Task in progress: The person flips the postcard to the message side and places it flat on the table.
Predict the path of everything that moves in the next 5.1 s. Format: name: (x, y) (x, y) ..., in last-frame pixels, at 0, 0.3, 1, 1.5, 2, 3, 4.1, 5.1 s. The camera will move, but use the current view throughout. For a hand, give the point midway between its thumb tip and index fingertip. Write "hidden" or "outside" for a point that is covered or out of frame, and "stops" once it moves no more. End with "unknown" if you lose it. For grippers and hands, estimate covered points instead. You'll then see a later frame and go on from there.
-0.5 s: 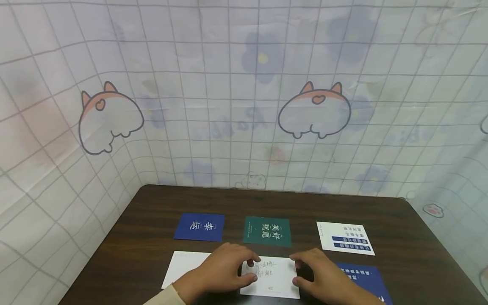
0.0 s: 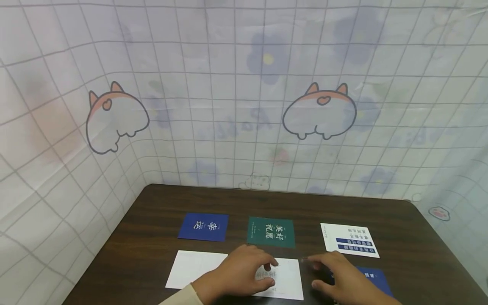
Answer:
left hand: (274, 268) (282, 271) (299, 274) (311, 274) (320, 277) (327, 277) stops
right hand: (306, 268) (316, 266) (334, 270) (344, 269) (353, 271) (366, 274) (375, 278) (376, 278)

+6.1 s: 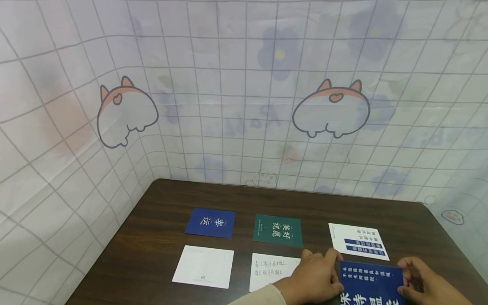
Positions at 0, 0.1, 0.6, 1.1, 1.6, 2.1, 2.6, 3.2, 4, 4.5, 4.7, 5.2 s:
blue postcard with several lines of text and a white back: (371, 285) (371, 285) (371, 281) (372, 275) (372, 272) (372, 272) (371, 277) (368, 282) (369, 287) stops
left hand: (338, 268) (337, 267) (335, 264) (336, 265) (336, 264) (333, 265) (335, 267) (336, 274) (337, 278) stops
right hand: (391, 272) (391, 271) (387, 273) (389, 270) (392, 272) (397, 273) (387, 271) (385, 280) (385, 284) (385, 286) (385, 287) (382, 282)

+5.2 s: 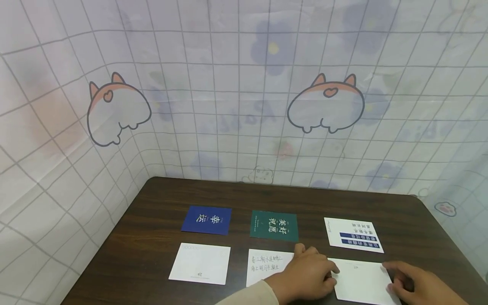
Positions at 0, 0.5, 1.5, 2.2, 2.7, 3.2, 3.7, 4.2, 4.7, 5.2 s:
left hand: (333, 272) (318, 262) (270, 238) (248, 232) (230, 226) (215, 220) (203, 217) (197, 213) (192, 211) (190, 211)
right hand: (377, 274) (368, 266) (332, 245) (314, 233) (295, 228) (282, 225) (272, 224) (262, 222) (254, 218) (245, 217)

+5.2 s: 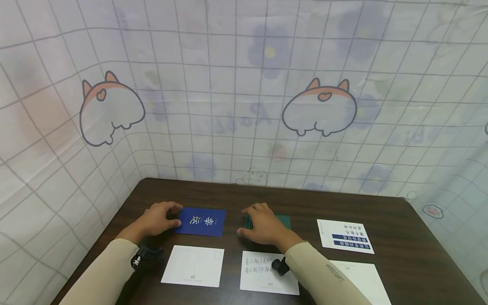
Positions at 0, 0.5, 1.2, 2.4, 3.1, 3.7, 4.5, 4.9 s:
right hand: (239, 218) (231, 217) (223, 217) (221, 218) (221, 216) (224, 210) (225, 214) (226, 213)

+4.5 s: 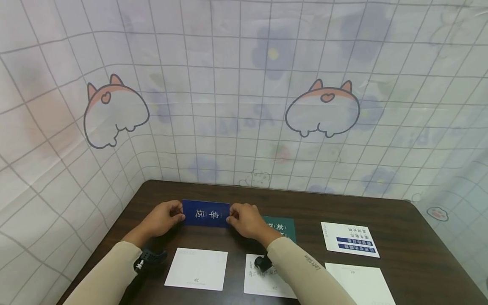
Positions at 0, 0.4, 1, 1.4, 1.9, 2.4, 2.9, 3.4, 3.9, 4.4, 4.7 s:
blue postcard with two large characters and a white back: (206, 214) (206, 214) (206, 215) (206, 217) (206, 219) (206, 222) stops

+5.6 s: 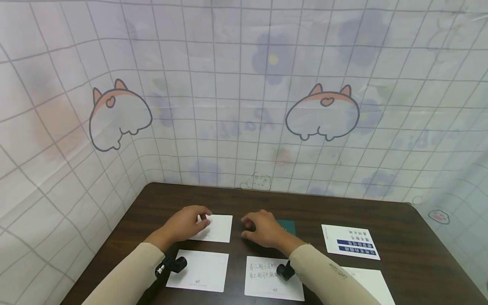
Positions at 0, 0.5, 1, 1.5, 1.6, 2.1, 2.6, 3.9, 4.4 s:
left hand: (211, 216) (221, 216) (230, 218) (236, 222) (237, 223) (242, 224) (247, 225) stops
right hand: (242, 225) (249, 225) (257, 224) (262, 223) (264, 224) (271, 226) (278, 226) (289, 229) (289, 229)

